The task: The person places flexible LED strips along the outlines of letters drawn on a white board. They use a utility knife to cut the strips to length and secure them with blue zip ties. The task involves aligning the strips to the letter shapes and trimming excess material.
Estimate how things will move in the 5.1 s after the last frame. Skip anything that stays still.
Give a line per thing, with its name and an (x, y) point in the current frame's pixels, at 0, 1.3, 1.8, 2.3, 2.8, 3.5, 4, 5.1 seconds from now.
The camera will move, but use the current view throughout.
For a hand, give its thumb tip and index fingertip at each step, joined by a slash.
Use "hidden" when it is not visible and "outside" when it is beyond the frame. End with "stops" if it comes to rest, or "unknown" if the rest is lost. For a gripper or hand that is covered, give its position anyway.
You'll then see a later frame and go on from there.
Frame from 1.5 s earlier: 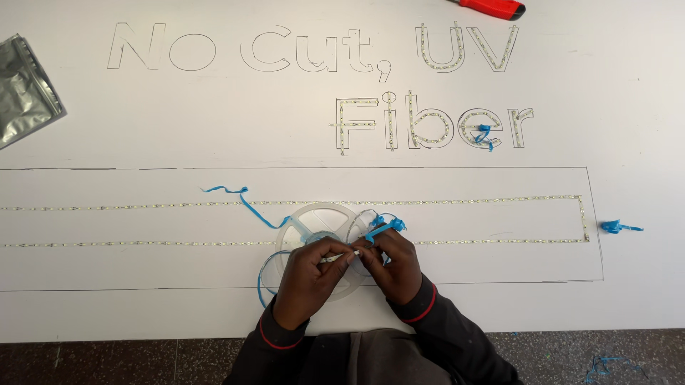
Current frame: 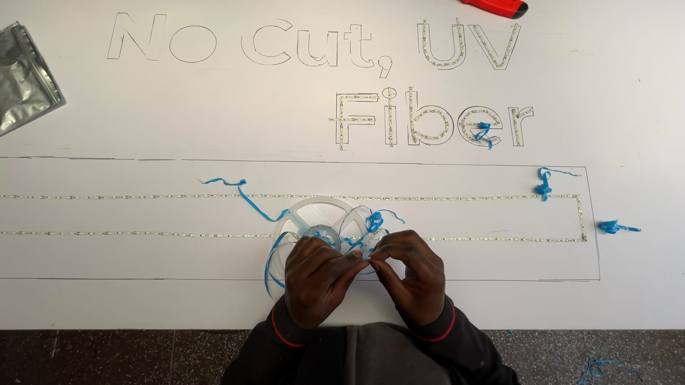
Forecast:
flexible LED strip with blue backing: (366, 259) (381, 270) (377, 270) (381, 274) (379, 275) (379, 272) (378, 265) (376, 260)
left hand: (367, 257)/(357, 257) (386, 277)/(377, 275) (384, 277)/(371, 273) (382, 278)/(374, 274) (381, 279)/(374, 274) (381, 274)/(379, 270) (375, 265)/(376, 261) (372, 259)/(375, 257)
right hand: (373, 256)/(377, 255) (381, 270)/(389, 269) (383, 271)/(378, 266) (381, 272)/(380, 270) (379, 274)/(376, 274) (380, 266)/(380, 269) (378, 260)/(380, 263) (378, 254)/(379, 259)

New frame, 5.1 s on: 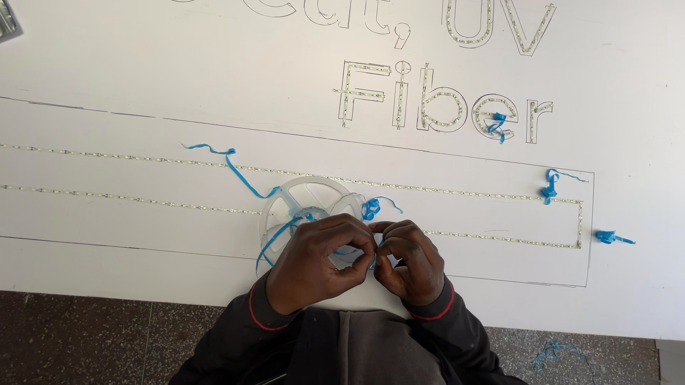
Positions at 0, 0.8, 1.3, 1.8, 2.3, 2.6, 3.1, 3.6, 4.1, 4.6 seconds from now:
flexible LED strip with blue backing: (376, 255) (378, 255) (378, 250) (382, 254) (370, 238) (368, 236) (371, 241) (370, 248) stops
left hand: (372, 253)/(377, 253) (377, 250)/(380, 253) (375, 250)/(382, 244) (383, 261)/(381, 257) (364, 234)/(371, 230) (360, 234)/(365, 228) (368, 240)/(371, 236) (365, 246)/(369, 245) stops
right hand: (378, 247)/(378, 252) (380, 248)/(381, 252) (382, 248)/(383, 249) (382, 260)/(394, 253) (380, 239)/(377, 233) (381, 238)/(377, 234) (376, 244)/(374, 244) (372, 244)/(371, 247) stops

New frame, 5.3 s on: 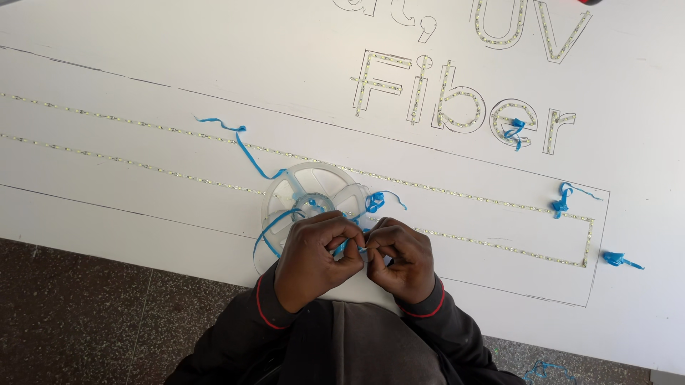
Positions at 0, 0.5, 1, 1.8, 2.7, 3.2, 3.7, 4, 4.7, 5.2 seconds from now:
flexible LED strip with blue backing: (363, 249) (366, 256) (386, 268) (376, 242) (365, 242) (370, 243) (377, 240) (380, 237) (382, 240) (382, 243)
left hand: (353, 241)/(360, 245) (357, 250)/(367, 250) (387, 265)/(387, 265) (372, 243)/(380, 235) (362, 247)/(366, 242) (363, 234)/(372, 236) (370, 239)/(373, 236) (370, 239)/(372, 236) (377, 252)/(378, 248) (374, 253)/(378, 245)
right hand: (370, 243)/(366, 247) (373, 250)/(371, 255) (391, 264)/(387, 266) (381, 242)/(387, 244) (362, 242)/(360, 249) (376, 252)/(378, 256) (388, 238)/(391, 242) (383, 240)/(386, 244) (390, 245)/(387, 239) (392, 244)/(387, 240)

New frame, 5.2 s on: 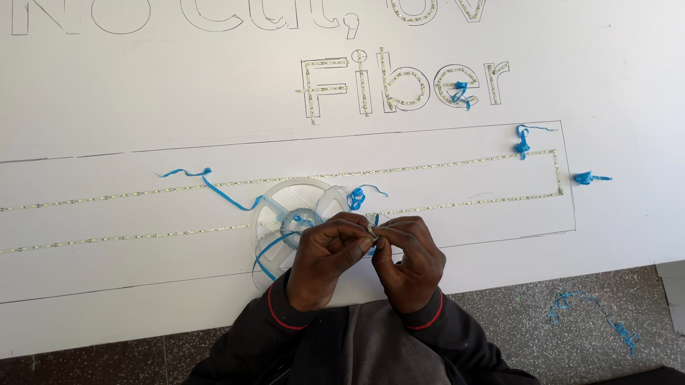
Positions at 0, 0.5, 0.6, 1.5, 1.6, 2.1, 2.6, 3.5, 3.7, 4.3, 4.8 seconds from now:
flexible LED strip with blue backing: (372, 233) (374, 233) (373, 232) (254, 169) (256, 162) (375, 171) (381, 154) (342, 87) (347, 83) (324, 33) (315, 30)
left hand: (369, 245)/(370, 237) (366, 239)/(368, 234) (365, 240)/(367, 234) (205, 168)/(202, 164) (218, 145)/(215, 138) (364, 151)/(366, 146) (369, 127)/(366, 103) (336, 50)/(337, 47) (336, 43)/(337, 40) (285, 5)/outside (279, 0)/outside
right hand: (382, 231)/(376, 229) (384, 237)/(378, 231) (380, 235)/(379, 230) (422, 251)/(423, 263) (373, 296)/(376, 305) (435, 171)/(431, 143) (374, 136)/(375, 137) (335, 67)/(338, 65) (337, 56)/(338, 53) (321, 6)/outside outside

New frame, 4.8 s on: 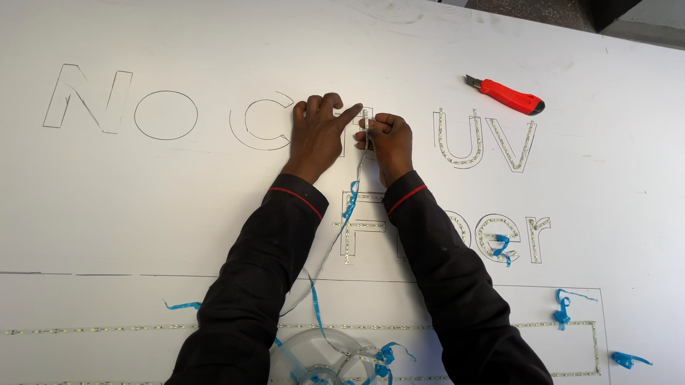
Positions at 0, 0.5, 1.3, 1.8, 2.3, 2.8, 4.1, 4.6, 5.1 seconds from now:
flexible LED strip with blue backing: (362, 160) (361, 158) (369, 166) (368, 172) (379, 166) (397, 158) (388, 147) (389, 149) (390, 166)
left hand: (331, 129)/(356, 110) (329, 128)/(359, 111) (331, 123)/(361, 114) (332, 126)/(363, 115) (334, 128)/(359, 121) (340, 126)/(361, 113) (350, 119)/(351, 116) (355, 120)/(357, 117) (346, 120)/(362, 123)
right hand: (370, 130)/(377, 118) (370, 127)/(376, 116) (366, 136)/(364, 138) (363, 144)/(358, 150) (371, 134)/(369, 136) (380, 123)/(373, 119) (381, 118)/(378, 115) (379, 118)/(376, 111) (383, 150)/(377, 140)

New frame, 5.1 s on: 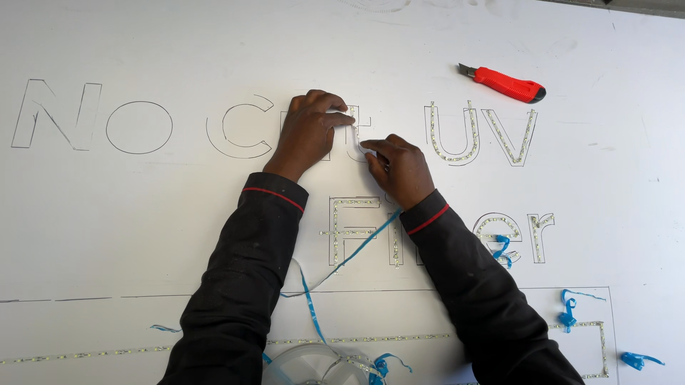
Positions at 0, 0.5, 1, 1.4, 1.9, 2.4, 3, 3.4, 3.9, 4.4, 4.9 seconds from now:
flexible LED strip with blue backing: (380, 171) (363, 172) (372, 176) (374, 175) (377, 167) (375, 169) (379, 160) (379, 159) (384, 157) (385, 156) (398, 153)
left hand: (330, 124)/(348, 126) (349, 139)/(349, 126) (351, 147)/(349, 124) (351, 146)/(348, 124) (355, 148)/(347, 122) (352, 151)/(352, 115) (352, 153)/(348, 124) (356, 154)/(348, 122) (357, 155)/(350, 121) (368, 156)/(351, 120) (368, 157)/(352, 120)
right hand: (370, 154)/(364, 145) (360, 175)/(352, 162) (368, 172)/(358, 161) (369, 169)/(362, 165) (372, 162)/(377, 173) (369, 167)/(378, 170) (373, 158)/(382, 163) (369, 160)/(379, 165) (380, 154)/(394, 164) (383, 150)/(400, 164) (393, 153)/(394, 151)

